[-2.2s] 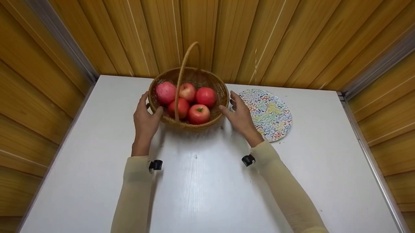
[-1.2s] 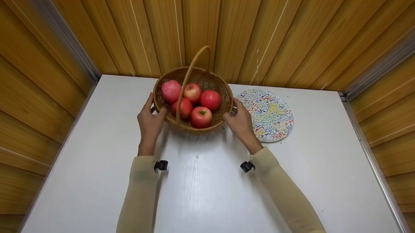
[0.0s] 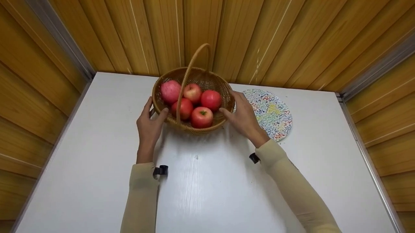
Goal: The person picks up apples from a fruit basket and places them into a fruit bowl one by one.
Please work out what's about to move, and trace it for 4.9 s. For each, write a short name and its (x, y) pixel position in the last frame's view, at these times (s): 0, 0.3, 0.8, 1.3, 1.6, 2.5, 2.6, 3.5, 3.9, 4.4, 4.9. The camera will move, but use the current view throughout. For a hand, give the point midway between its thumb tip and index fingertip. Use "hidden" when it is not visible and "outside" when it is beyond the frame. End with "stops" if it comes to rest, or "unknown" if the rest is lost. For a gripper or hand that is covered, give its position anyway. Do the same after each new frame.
red apple: (211, 100) (211, 100) (211, 100) (211, 100) (212, 99) (211, 99) (211, 99) (210, 96) (212, 95) (224, 93) (240, 90)
right hand: (228, 101) (224, 97) (219, 98) (214, 100) (213, 100) (214, 101) (213, 101) (213, 97) (216, 97) (230, 96) (246, 95)

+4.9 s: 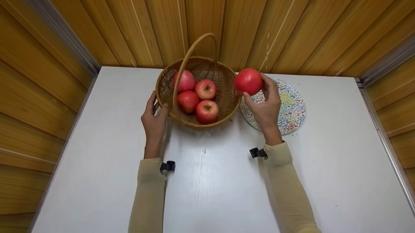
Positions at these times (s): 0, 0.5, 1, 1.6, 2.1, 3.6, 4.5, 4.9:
red apple: (248, 82) (262, 82) (267, 82) (272, 79) (271, 82) stops
right hand: (255, 86) (268, 85) (273, 85) (276, 80) (274, 83) (274, 84) (269, 88) (271, 88)

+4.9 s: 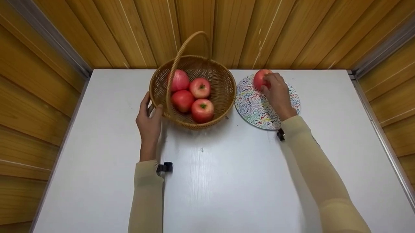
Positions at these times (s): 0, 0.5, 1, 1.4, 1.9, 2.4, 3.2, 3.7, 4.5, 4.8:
right hand: (266, 84) (265, 82) (264, 80) (256, 83) (246, 86) (233, 91) (212, 101) (206, 104) (204, 111) (204, 113)

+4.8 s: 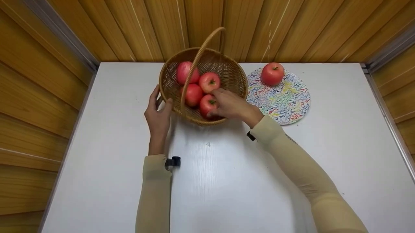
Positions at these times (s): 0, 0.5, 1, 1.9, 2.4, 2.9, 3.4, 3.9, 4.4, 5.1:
red apple with green stem: (209, 106) (209, 106) (209, 104) (217, 94) (228, 88) (236, 85) (251, 79) (262, 78) (268, 78) (269, 84)
right hand: (212, 107) (211, 107) (210, 104) (221, 96) (233, 89) (241, 86) (257, 81) (267, 78) (272, 77) (273, 84)

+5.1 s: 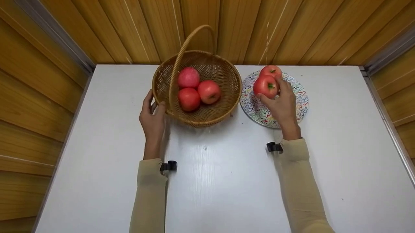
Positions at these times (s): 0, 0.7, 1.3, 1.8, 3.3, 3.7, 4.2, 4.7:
red apple with green stem: (266, 87) (260, 93) (258, 93) stops
right hand: (270, 87) (264, 92) (263, 92) (266, 92) (276, 92) (269, 91) (256, 88) (243, 85)

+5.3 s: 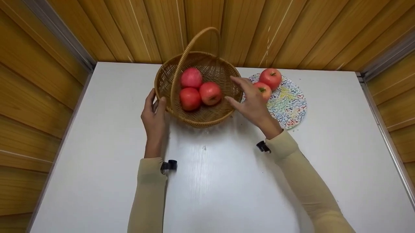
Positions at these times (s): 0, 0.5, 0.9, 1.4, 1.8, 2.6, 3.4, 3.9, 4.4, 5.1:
right hand: (231, 89) (225, 89) (222, 89) (219, 92) (214, 94) (213, 94) (211, 102) (211, 104) (213, 100) (218, 93)

